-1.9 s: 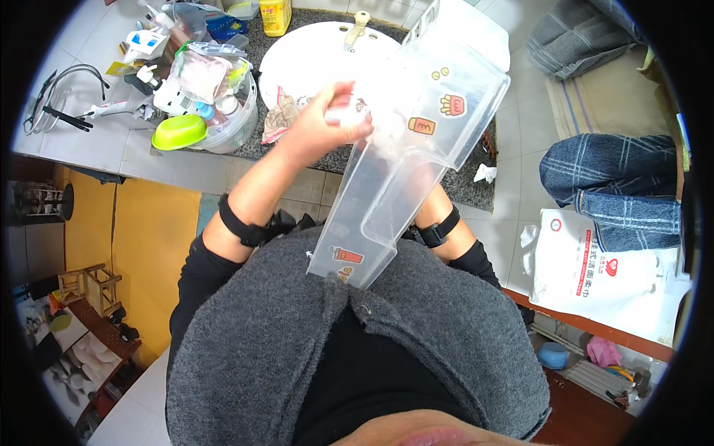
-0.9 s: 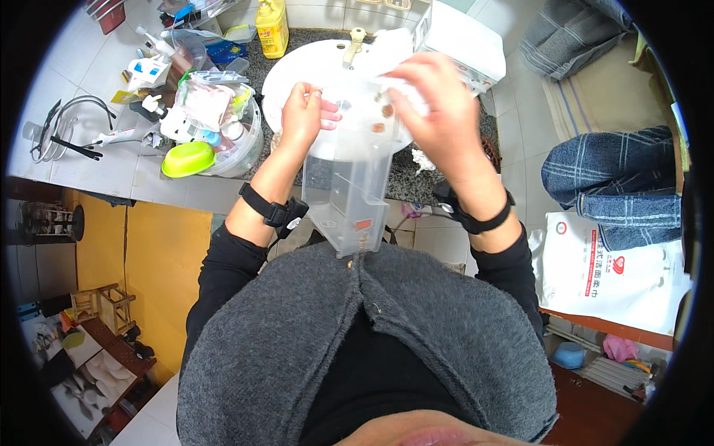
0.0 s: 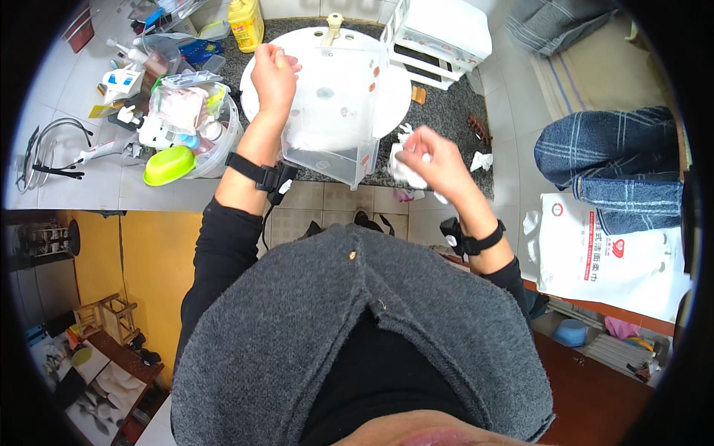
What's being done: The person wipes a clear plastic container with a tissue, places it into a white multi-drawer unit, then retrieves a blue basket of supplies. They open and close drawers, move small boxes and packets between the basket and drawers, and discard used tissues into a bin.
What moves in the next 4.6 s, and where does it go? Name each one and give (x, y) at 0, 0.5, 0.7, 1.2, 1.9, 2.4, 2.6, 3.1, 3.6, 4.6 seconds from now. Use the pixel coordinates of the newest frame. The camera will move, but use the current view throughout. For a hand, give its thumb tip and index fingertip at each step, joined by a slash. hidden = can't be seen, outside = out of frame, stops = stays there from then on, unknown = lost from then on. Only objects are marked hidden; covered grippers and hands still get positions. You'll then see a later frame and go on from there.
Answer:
clear plastic drawer with food stickers: (332, 111) (365, 118) (392, 109) (362, 121) (391, 130) (365, 104) (347, 122) (337, 134) (366, 181) (335, 179)
crumpled white tissue: (408, 167) (408, 167) (417, 163) (421, 120) (336, 144) (443, 67) (382, 102) (368, 128) (356, 126) (396, 171)
left hand: (282, 49)/(282, 50) (322, 62)/(327, 60) (308, 83)/(326, 88) (304, 89)/(312, 94) (332, 118)/(332, 115) (351, 124)/(295, 64) (371, 141)/(321, 71) (348, 148)/(292, 77) (356, 180)/(319, 84) (297, 127)/(295, 116)
right hand: (397, 154)/(409, 149) (402, 145)/(400, 146) (419, 141)/(410, 135) (424, 112)/(425, 109) (343, 146)/(325, 133) (452, 98)/(445, 80) (388, 104)/(378, 92) (382, 124)/(372, 127) (358, 139)/(345, 123) (406, 148)/(390, 152)

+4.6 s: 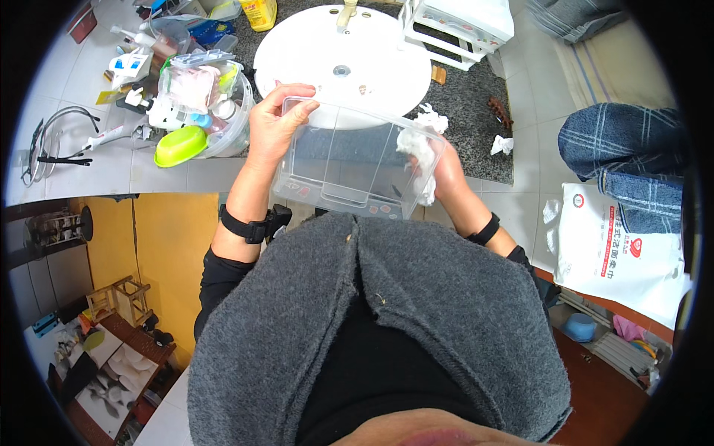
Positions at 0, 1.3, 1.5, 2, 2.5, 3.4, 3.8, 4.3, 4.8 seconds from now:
clear plastic drawer with food stickers: (355, 158) (402, 179) (376, 151) (376, 183) (403, 150) (478, 55) (483, 48) (482, 33) (477, 24)
crumpled white tissue: (417, 152) (361, 202) (419, 161) (379, 136) (360, 194) (440, 136) (448, 119) (448, 101) (439, 73)
left hand: (316, 104)/(313, 94) (325, 105)/(345, 103) (304, 87)/(320, 83) (346, 111)/(349, 108) (352, 105)/(350, 102) (387, 45)/(388, 54) (388, 60)/(378, 58) (345, 104)/(347, 101) (351, 112)/(354, 109)
right hand: (429, 129)/(411, 132) (375, 209)/(362, 208) (421, 160)/(419, 159) (385, 155)/(383, 145) (375, 200)/(362, 198) (458, 108)/(435, 113) (465, 93)/(449, 98) (469, 82)/(451, 84) (461, 56)/(442, 57)

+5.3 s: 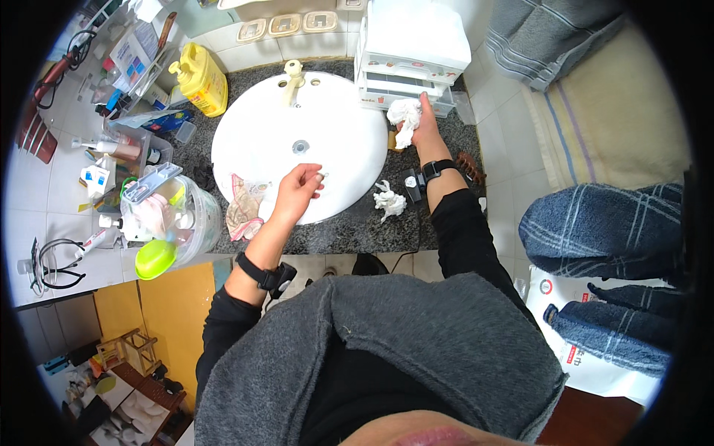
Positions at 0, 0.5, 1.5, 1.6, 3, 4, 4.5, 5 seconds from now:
crumpled white tissue: (404, 117) (436, 86) (397, 90) (398, 92) (375, 66) (454, 112) (391, 150) (369, 184)
clear plastic drawer with food stickers: (409, 67) (411, 67) (414, 80) (414, 83) (405, 85) (407, 91) stops
left hand: (319, 178)/(321, 169) (366, 95)/(344, 93) (367, 85)/(365, 92) (366, 85)/(365, 92) (374, 87)/(364, 84) (371, 87)/(360, 69) (251, 222)/(244, 208) (269, 184)/(267, 182)
right hand: (424, 92)/(406, 99) (433, 86)/(434, 84) (410, 72)/(402, 70) (410, 74)/(401, 72) (373, 67)/(368, 62) (466, 93)/(461, 89) (387, 125)/(379, 121) (365, 154)/(358, 144)

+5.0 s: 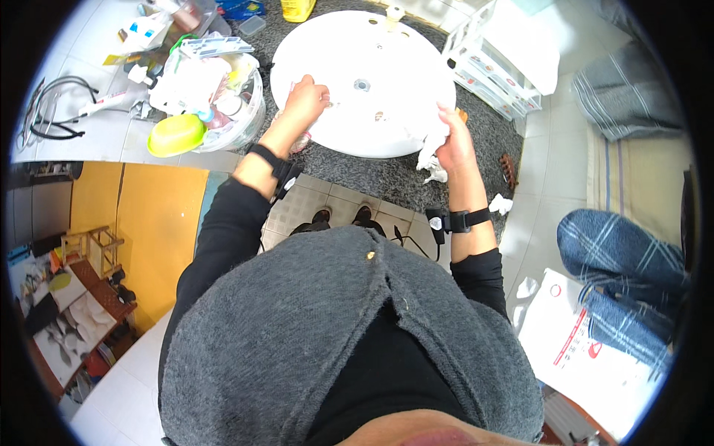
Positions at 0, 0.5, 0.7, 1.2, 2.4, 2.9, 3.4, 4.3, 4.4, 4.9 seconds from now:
crumpled white tissue: (433, 139) (379, 141) (360, 149) (329, 150) (317, 143) (324, 132) (365, 125) (353, 106) (363, 105) (399, 132)
clear plastic drawer with small stickers: (351, 98) (350, 115) (353, 117) (360, 120) (361, 131) (363, 134) (371, 138) (371, 136) (373, 133) (375, 122)
left hand: (326, 102)/(324, 99) (317, 128)/(317, 122) (322, 140)/(323, 137) (317, 159)/(317, 139) (317, 132)/(314, 111) (328, 139)/(321, 114) (342, 148)/(330, 113) (336, 142)/(327, 107) (336, 140)/(325, 106) (332, 132)/(317, 97)
right hand: (443, 112)/(436, 101) (367, 148)/(372, 131) (355, 161)/(358, 140) (326, 154)/(321, 142) (330, 142)/(323, 129) (332, 137)/(327, 117) (383, 93)/(380, 88) (364, 105)/(357, 96) (370, 107)/(368, 96) (406, 121)/(412, 98)

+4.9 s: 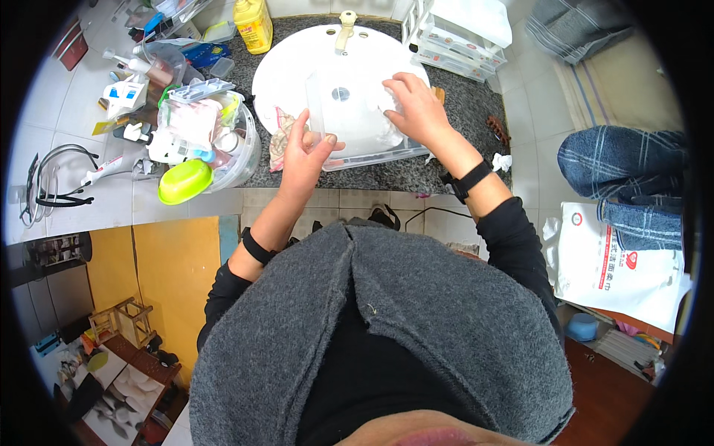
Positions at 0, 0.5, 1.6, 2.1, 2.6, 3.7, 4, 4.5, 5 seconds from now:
crumpled white tissue: (390, 123) (402, 120) (370, 127) (352, 121) (387, 108) (393, 109) (452, 97) (449, 101) (445, 92)
clear plastic drawer with small stickers: (366, 120) (370, 118) (368, 127) (390, 127) (376, 117) (362, 134) (367, 125) (376, 116) (395, 129)
left hand: (331, 139)/(307, 112) (329, 134)/(307, 97) (327, 135)/(310, 107) (352, 142)/(325, 107) (359, 146)/(326, 97) (324, 159)/(318, 111) (299, 152)/(287, 107) (310, 126)/(306, 106) (333, 132)/(333, 109)
right hand: (394, 110)/(392, 88) (402, 110)/(399, 91) (366, 130)/(367, 120) (344, 125)/(348, 121) (389, 79)/(378, 72) (377, 119)/(380, 95) (436, 95)/(442, 83) (441, 94)/(447, 88) (466, 73)/(449, 64)

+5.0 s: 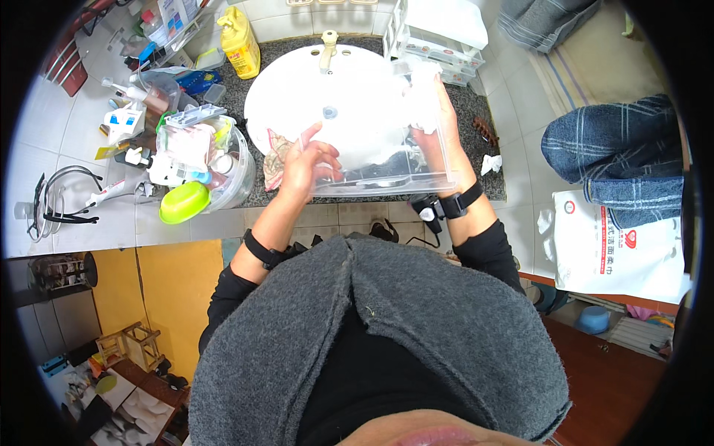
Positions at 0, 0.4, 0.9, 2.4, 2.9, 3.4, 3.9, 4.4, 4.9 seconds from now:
crumpled white tissue: (422, 98) (361, 153) (350, 156) (335, 165) (379, 147) (353, 178) (366, 183) (376, 187) (365, 176)
clear plastic drawer with small stickers: (379, 139) (390, 121) (381, 126) (365, 127) (356, 138) (377, 156) (370, 166) (361, 165) (362, 165)
left hand: (320, 147)/(319, 126) (330, 138)/(337, 128) (327, 129)/(343, 123) (321, 130)/(318, 134) (318, 130)/(312, 140) (332, 136)/(325, 145) (336, 149)/(328, 146) (333, 140)/(319, 132) (340, 148)/(321, 137)
right hand: (439, 77)/(423, 71) (368, 116)/(359, 118) (351, 135)/(342, 134) (326, 168)/(326, 158) (378, 147)/(377, 140) (356, 185)/(350, 180) (408, 142)/(405, 138) (385, 188)/(383, 185) (365, 176)/(363, 173)

